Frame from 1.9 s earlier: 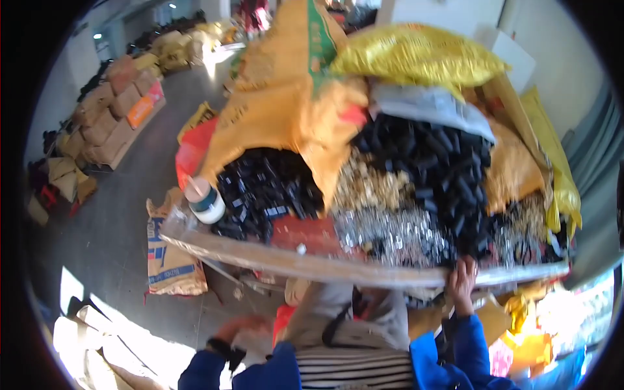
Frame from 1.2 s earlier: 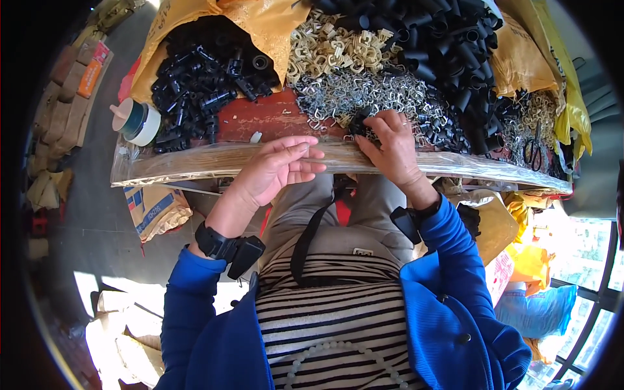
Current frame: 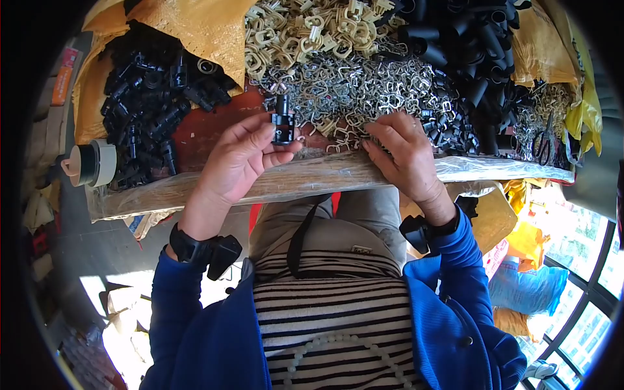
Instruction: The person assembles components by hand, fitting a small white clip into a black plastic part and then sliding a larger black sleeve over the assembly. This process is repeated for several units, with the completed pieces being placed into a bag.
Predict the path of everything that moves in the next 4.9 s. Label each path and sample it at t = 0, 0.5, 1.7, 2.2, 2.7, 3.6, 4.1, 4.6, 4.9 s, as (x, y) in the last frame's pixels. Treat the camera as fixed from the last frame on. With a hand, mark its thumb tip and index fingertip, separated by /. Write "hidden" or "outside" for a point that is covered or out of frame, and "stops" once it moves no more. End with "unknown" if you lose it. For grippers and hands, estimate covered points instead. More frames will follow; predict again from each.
black plastic part with stem: (283, 123) (276, 117) (377, 103) (391, 128) (390, 137) (388, 142) (337, 131) (352, 127) (357, 133)
small metal clip: hidden hidden (407, 122) (403, 143) (412, 153) hidden hidden hidden hidden
left hand: (269, 128)/(287, 120) (259, 121)/(278, 111) (364, 107)/(379, 92) (376, 136)/(391, 114) (375, 140)/(389, 129) (375, 152)/(386, 143) (325, 141)/(340, 130) (341, 136)/(351, 127) (348, 140)/(354, 134)
right hand: (373, 144)/(371, 127) (379, 124)/(380, 109) (414, 129)/(404, 133) (417, 134)/(408, 142) (427, 150)/(420, 152) (390, 165)/(398, 157) (373, 48)/(384, 38) (393, 80)/(396, 77) (396, 81)/(398, 79)

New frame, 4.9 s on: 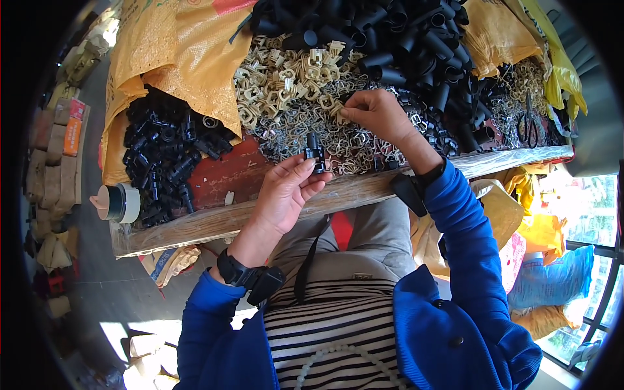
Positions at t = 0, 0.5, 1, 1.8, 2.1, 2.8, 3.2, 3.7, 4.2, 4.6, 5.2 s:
black plastic part with stem: (315, 156) (306, 156) (312, 162) (311, 161) (324, 156) (343, 152) (343, 175) (346, 169) (354, 167) (373, 161) (354, 171)
small white plastic clip: (337, 111) (326, 118) (314, 164) (313, 165) (326, 161) (345, 161) (345, 171) (348, 167) (355, 166) (355, 170) (354, 177)
small black cap: hidden hidden hidden hidden hidden (368, 152) (354, 162) (355, 158) stops
left hand: (308, 162)/(314, 157) (299, 163)/(307, 157) (299, 168)/(310, 162) (303, 162)/(317, 163) (318, 158)/(328, 158) (336, 156)/(344, 154) (328, 160)/(342, 171) (335, 157)/(346, 165) (344, 158)/(353, 163) (364, 151)/(371, 154) (348, 174)/(356, 172)
right hand: (346, 113)/(349, 111) (336, 118)/(336, 109) (323, 155)/(316, 147) (372, 154)/(381, 144) (384, 158)/(391, 149) (375, 145)/(371, 144) (357, 167)/(358, 158) (365, 163)/(362, 154) (369, 161)/(362, 151) (384, 160)/(377, 148) (468, 147)/(479, 134)

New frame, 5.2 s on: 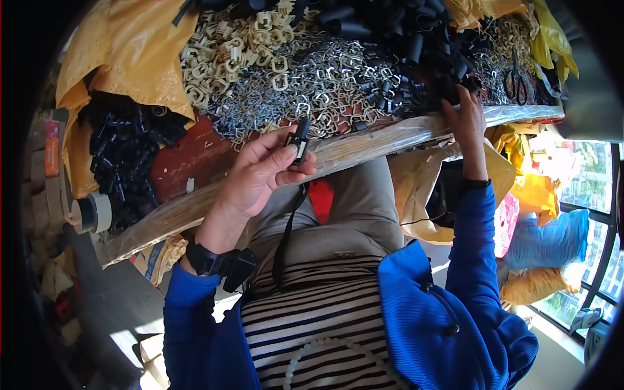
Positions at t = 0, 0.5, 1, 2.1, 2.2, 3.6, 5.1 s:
black plastic part with stem: (298, 142) (282, 157) (285, 157) (355, 174) (359, 176) hidden hidden
black plastic part with stem: hidden hidden hidden hidden hidden (152, 158) (208, 140)
small white plastic clip: (300, 149) (275, 159) (276, 155) hidden hidden hidden hidden
large black sleeve: (450, 92) (455, 77) (366, 116) (370, 176) (373, 176) hidden hidden
small black cap: (303, 127) (293, 147) (297, 151) hidden hidden hidden hidden
left hand: (291, 147)/(303, 143) (271, 160)/(279, 148) (273, 160)/(283, 148) (362, 165)/(351, 134) (366, 164)/(352, 132) (159, 159)/(149, 146) (190, 137)/(212, 117)
right hand: (447, 99)/(458, 85) (463, 84)/(462, 70) (366, 125)/(359, 104) (392, 214)/(357, 164) (393, 211)/(363, 161) (428, 125)/(430, 114) (310, 112)/(309, 102)

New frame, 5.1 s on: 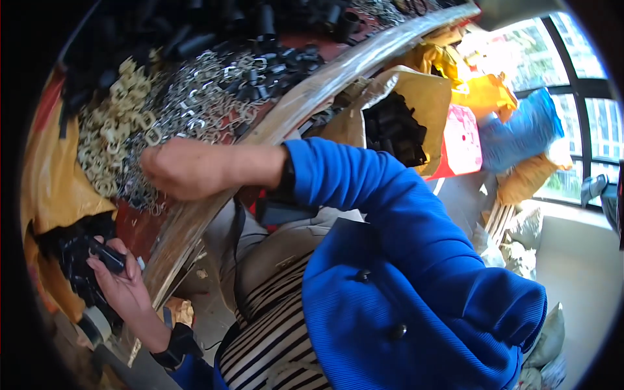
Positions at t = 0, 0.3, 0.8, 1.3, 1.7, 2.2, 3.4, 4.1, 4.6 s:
black plastic part with stem: (107, 256) (157, 185) (171, 159) (169, 164) (168, 171) (155, 213) (149, 234) (161, 184) (146, 211)
small metal clip: hidden hidden hidden hidden hidden hidden hidden (164, 162) (150, 192)
left hand: (95, 263)/(100, 236) (149, 193)/(152, 166) (183, 159)/(181, 144) (187, 159)/(184, 149) (173, 169)/(175, 155) (142, 227)/(154, 201) (143, 245)/(153, 229) (151, 200)/(158, 175) (141, 228)/(141, 209)
right hand: (158, 185)/(155, 175) (188, 174)/(184, 170) (221, 140)/(214, 128) (212, 140)/(208, 131) (205, 158)/(203, 147) (170, 214)/(156, 209) (179, 161)/(174, 155) (172, 163)/(176, 156) (152, 186)/(153, 180)

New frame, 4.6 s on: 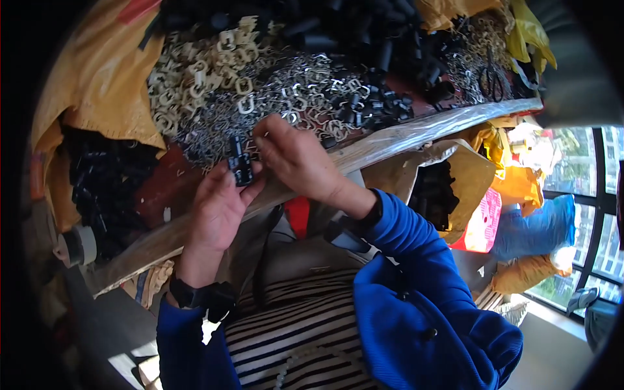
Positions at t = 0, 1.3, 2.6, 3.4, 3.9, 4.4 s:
black plastic part with stem: (240, 164) (217, 179) (228, 178) (203, 179) (208, 188) (204, 173)
small white plastic clip: (246, 104) (246, 104) (246, 104) (246, 110) (259, 152) (257, 162)
small metal clip: (253, 148) (245, 170) hidden hidden hidden hidden
left hand: (226, 178)/(235, 159) (207, 195)/(215, 170) (218, 190)/(233, 177) (196, 191)/(208, 178) (195, 198)/(213, 186) (193, 188)/(207, 166)
right hand: (259, 144)/(261, 139) (250, 170)/(255, 170) (242, 192)/(241, 183) (220, 129)/(222, 109) (222, 187)/(217, 164) (236, 178)/(234, 158)

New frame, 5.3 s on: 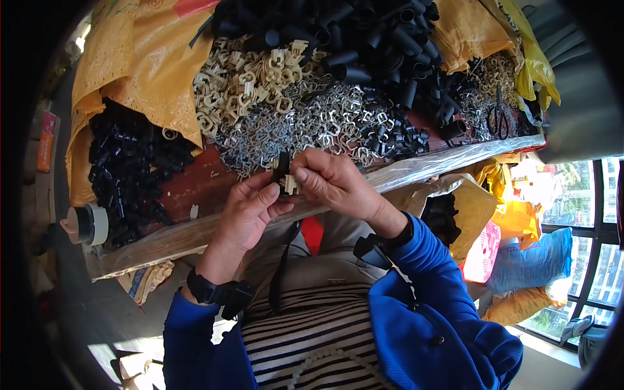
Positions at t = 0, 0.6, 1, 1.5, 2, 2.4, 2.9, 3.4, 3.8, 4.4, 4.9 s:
black plastic part with stem: (283, 175) (274, 184) (295, 172) (310, 166) (298, 164) (306, 163) (282, 180) (273, 193) (295, 178) (309, 170) (287, 196)
small white plastic clip: (290, 183) (277, 190) (297, 176) (310, 170) (302, 170) (308, 170) (284, 189) (268, 191) (296, 180) (309, 176) (285, 202)
large black sleeve: (452, 130) (452, 130) (452, 130) (452, 130) (452, 130) (452, 130) (452, 130) (452, 130) (452, 130) (426, 116) (328, 180)
small black cap: hidden hidden hidden hidden hidden hidden (321, 170) (273, 184) (300, 165) (315, 157) hidden
left hand: (270, 185)/(282, 173) (262, 192)/(274, 184) (282, 179)/(291, 173) (296, 171)/(303, 166) (294, 164)/(306, 160) (296, 162)/(309, 158) (272, 187)/(284, 178) (262, 195)/(276, 186) (284, 178)/(300, 175) (297, 168)/(308, 163) (277, 193)/(287, 185)
right hand: (297, 172)/(298, 177) (281, 181)/(286, 183) (307, 167)/(308, 168) (319, 162)/(326, 160) (427, 131)/(439, 124) (409, 123)/(408, 116) (329, 168)/(320, 159) (277, 194)/(274, 177) (325, 174)/(324, 153) (426, 120)/(439, 109) (313, 208)/(316, 177)

